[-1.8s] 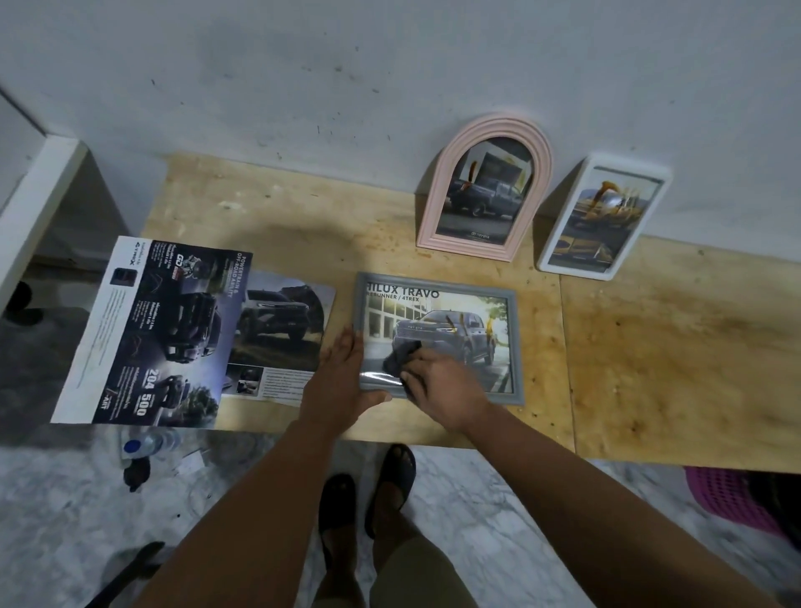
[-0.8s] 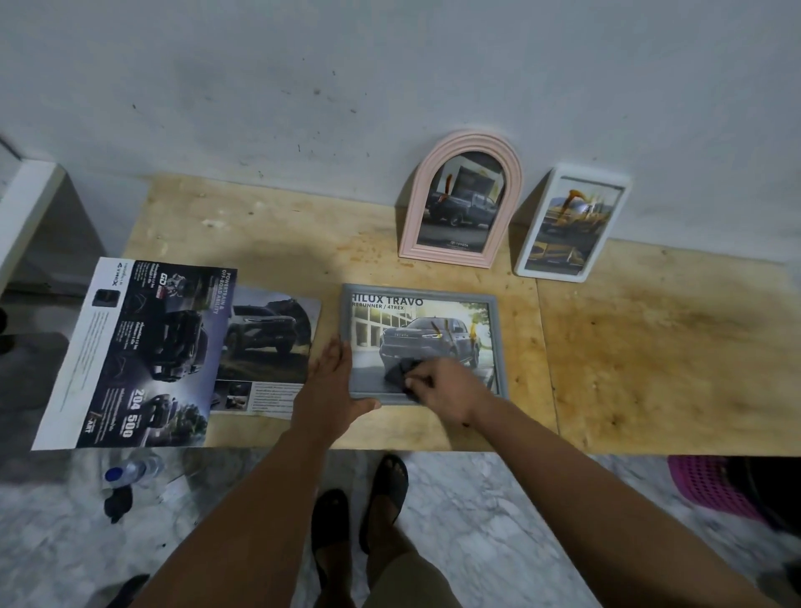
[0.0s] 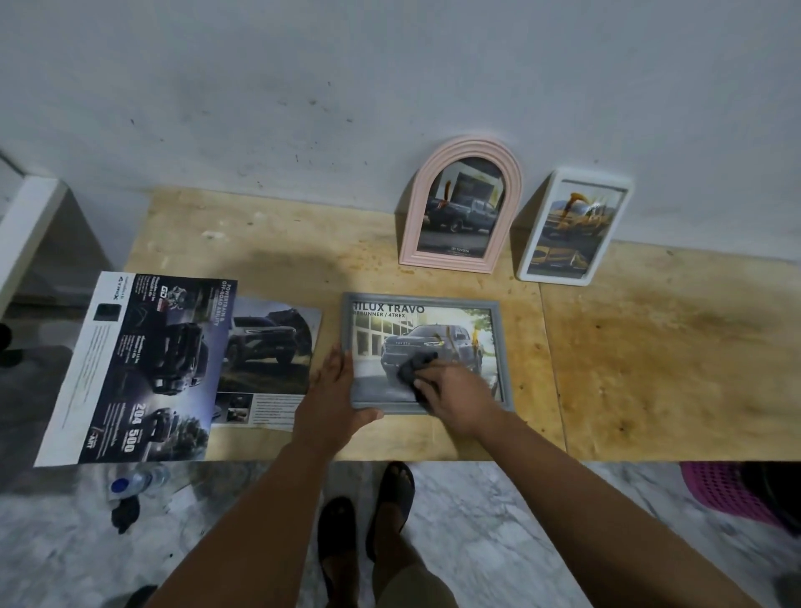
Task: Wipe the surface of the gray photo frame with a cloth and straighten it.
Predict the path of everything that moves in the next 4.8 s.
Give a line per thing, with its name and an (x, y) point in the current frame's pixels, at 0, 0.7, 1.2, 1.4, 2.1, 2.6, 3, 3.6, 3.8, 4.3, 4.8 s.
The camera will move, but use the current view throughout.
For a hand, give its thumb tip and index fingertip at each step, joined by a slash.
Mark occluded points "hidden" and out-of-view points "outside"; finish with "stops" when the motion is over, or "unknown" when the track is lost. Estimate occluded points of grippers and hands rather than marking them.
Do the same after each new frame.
black cloth: (416, 367) (439, 331) (440, 376) (480, 374) (459, 315) (440, 366) (479, 320) (464, 367) (482, 313) (467, 364) (442, 362)
right hand: (420, 380)/(417, 386) (446, 351)/(436, 345) (458, 368)/(447, 368) (499, 365)/(474, 362) (453, 326)/(452, 324) (441, 383)/(437, 380) (482, 326)/(476, 324) (474, 359)/(470, 375) (485, 321)/(480, 322) (478, 357)/(475, 374) (457, 363)/(451, 369)

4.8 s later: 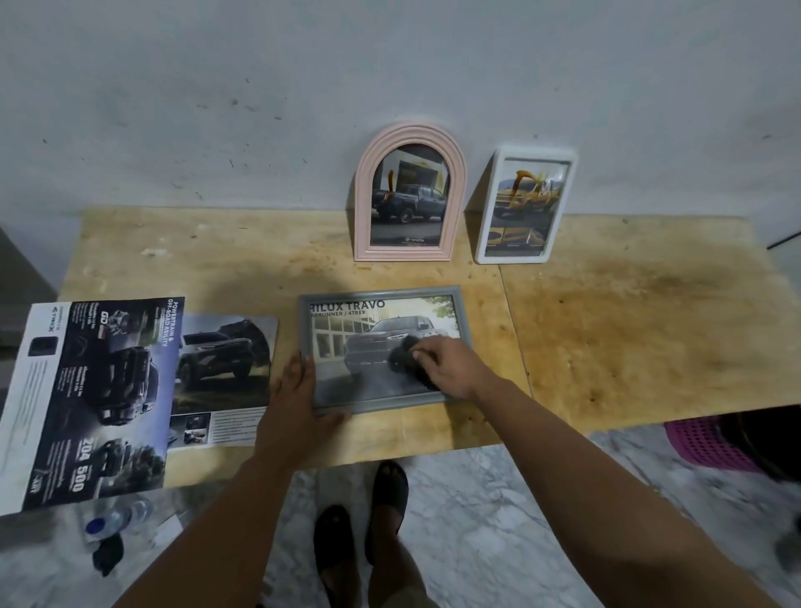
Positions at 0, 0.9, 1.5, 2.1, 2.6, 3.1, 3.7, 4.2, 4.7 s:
black cloth: (404, 355) (396, 386) (404, 302) (413, 300) (361, 347) (322, 326) (522, 346) (567, 351) (546, 333)
left hand: (346, 409)/(306, 355) (349, 410)/(305, 353) (351, 406)/(304, 351) (349, 407)/(305, 351) (348, 406)/(307, 352) (338, 405)/(301, 347) (342, 402)/(307, 350) (342, 395)/(304, 358) (338, 341)/(299, 339)
right hand: (418, 353)/(414, 361) (398, 393)/(401, 397) (403, 319)/(404, 320) (428, 310)/(421, 303) (371, 352)/(365, 349) (323, 350)/(322, 349) (516, 346)/(503, 351) (548, 367)/(565, 369) (459, 345)/(468, 343)

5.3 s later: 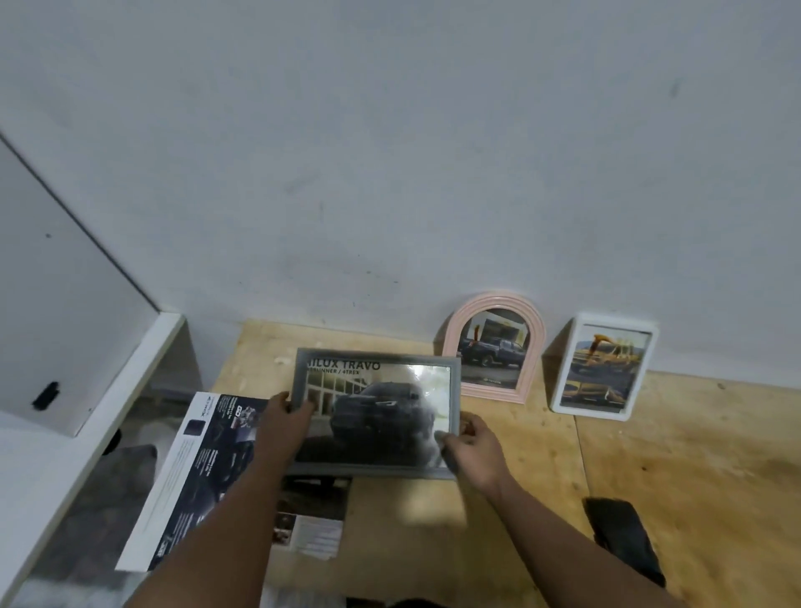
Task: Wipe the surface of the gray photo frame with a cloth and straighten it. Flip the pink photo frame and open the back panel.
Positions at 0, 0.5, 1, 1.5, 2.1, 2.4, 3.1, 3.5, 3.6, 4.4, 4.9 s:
gray photo frame: (374, 412) (347, 341) (352, 324) stops
pink arched photo frame: (493, 349) (493, 349) (493, 349) (493, 349) (491, 343) (491, 371) (512, 422) (480, 473) (475, 479) (468, 486) (464, 490)
brown arched back panel: hidden hidden hidden hidden hidden hidden hidden (480, 467) (475, 475) (469, 484) (463, 489)
truck picture with white back: (493, 349) (493, 349) (493, 349) (493, 349) (490, 344) (490, 372) hidden hidden hidden hidden hidden
left hand: (312, 405)/(304, 401) (303, 344)/(291, 331) (309, 337)/(300, 320) (378, 381)/(374, 375) (460, 357)/(444, 337) (448, 363)/(448, 363) (469, 454)/(466, 442) (454, 520)/(453, 496) (445, 541)/(449, 509) (429, 500)/(415, 461) (413, 491)/(400, 458)
right hand: (441, 435)/(453, 415) (397, 360)/(409, 347) (396, 346)/(425, 334) (461, 414)/(462, 405) (520, 357)/(541, 341) (535, 366)/(535, 372) (567, 410)/(541, 415) (553, 453)/(537, 444) (545, 460)/(531, 453) (537, 507)/(540, 521) (531, 494)/(530, 498)

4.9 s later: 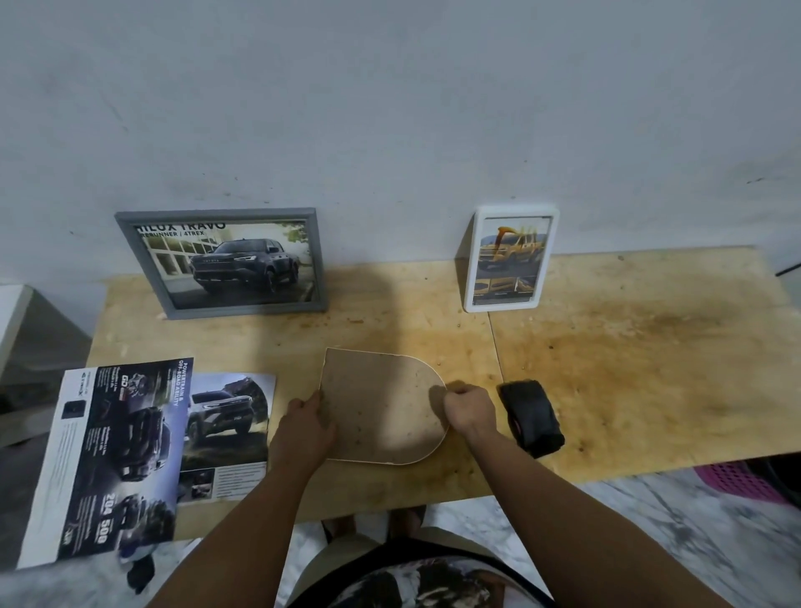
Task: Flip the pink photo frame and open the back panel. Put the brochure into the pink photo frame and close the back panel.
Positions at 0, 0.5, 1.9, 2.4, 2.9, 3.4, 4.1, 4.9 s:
brown arched back panel: (382, 406) (378, 410) (396, 304) stops
truck picture with white back: hidden hidden (376, 411) (376, 413) (374, 414) (382, 396) (135, 421) (114, 474)
small car brochure: (227, 435) (227, 435) (227, 435) (227, 435) (227, 435) (227, 435) (227, 435) (203, 442)
left hand: (332, 419)/(317, 391) (328, 420)/(314, 396) (320, 413)/(317, 406) (328, 420)/(318, 403) (329, 420)/(320, 405) (300, 394)/(302, 396) (83, 462)/(70, 473) (160, 484)/(104, 460)
right hand: (446, 396)/(447, 400) (432, 395)/(439, 399) (426, 371)/(421, 381) (404, 423)/(432, 387) (406, 423)/(430, 391) (427, 401)/(421, 385) (184, 378)/(189, 362) (222, 423)/(230, 370)

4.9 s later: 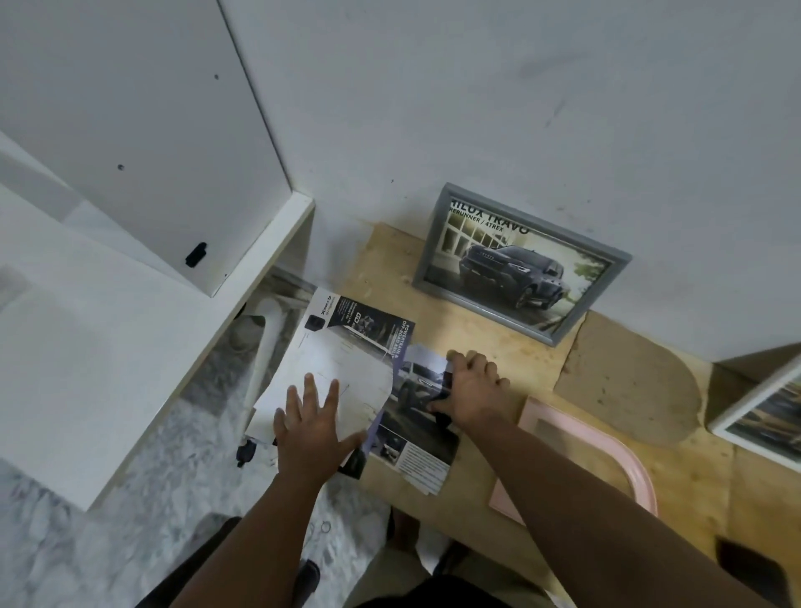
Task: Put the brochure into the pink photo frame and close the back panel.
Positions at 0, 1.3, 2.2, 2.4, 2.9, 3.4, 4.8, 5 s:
brown arched back panel: (628, 380) (628, 380) (628, 380) (628, 380) (628, 380) (635, 381) (578, 496) (576, 491)
small car brochure: (417, 419) (569, 398) (573, 491) (574, 490) (582, 488) (581, 487) hidden hidden
left hand: (365, 431)/(329, 382) (511, 397)/(500, 393) (520, 455)/(519, 440) (523, 454)/(522, 437) (531, 446)/(531, 436) (533, 459)/(525, 432) (523, 476)/(512, 481) (523, 478)/(519, 443)
right hand: (430, 406)/(452, 361) (616, 421)/(616, 408) (612, 522)/(644, 519) (615, 515)/(650, 516) (664, 408)/(704, 441) (673, 440)/(677, 441) (642, 560)/(668, 530) (644, 555)/(671, 525)

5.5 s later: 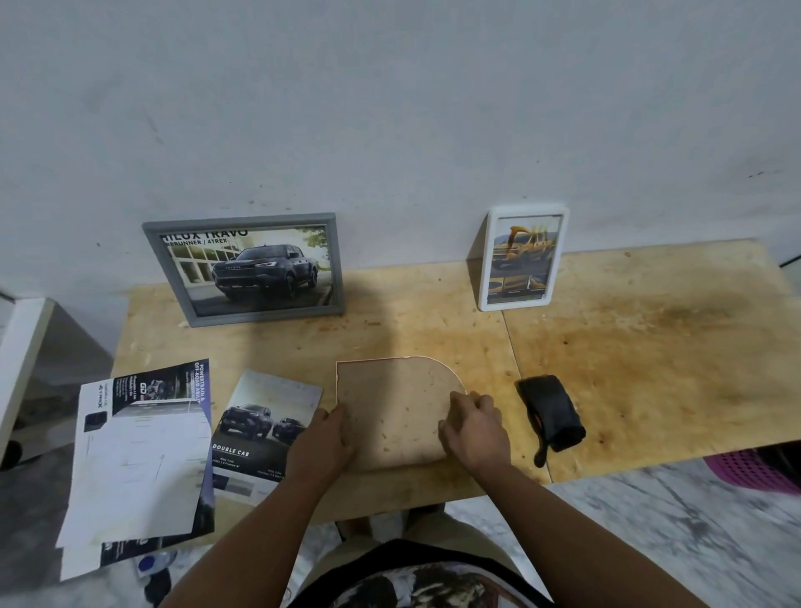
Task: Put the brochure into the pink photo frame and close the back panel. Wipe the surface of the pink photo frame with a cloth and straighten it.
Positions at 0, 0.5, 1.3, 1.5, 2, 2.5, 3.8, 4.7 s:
pink arched photo frame: (399, 412) (399, 412) (399, 412) (399, 412) (399, 412) (399, 412) (403, 342) (404, 372)
small car brochure: hidden hidden hidden hidden hidden hidden (403, 336) (403, 368)
left hand: (352, 441)/(341, 402) (358, 457)/(342, 396) (354, 457)/(339, 385) (355, 445)/(340, 385) (358, 446)/(341, 385) (354, 440)/(349, 395) (351, 341)/(367, 356) (362, 400)/(372, 404)
right hand: (442, 422)/(456, 394) (445, 414)/(469, 400) (453, 416)/(464, 414) (450, 407)/(463, 395) (447, 395)/(463, 374) (425, 405)/(437, 372) (476, 326)/(463, 335) (546, 366)/(544, 364)

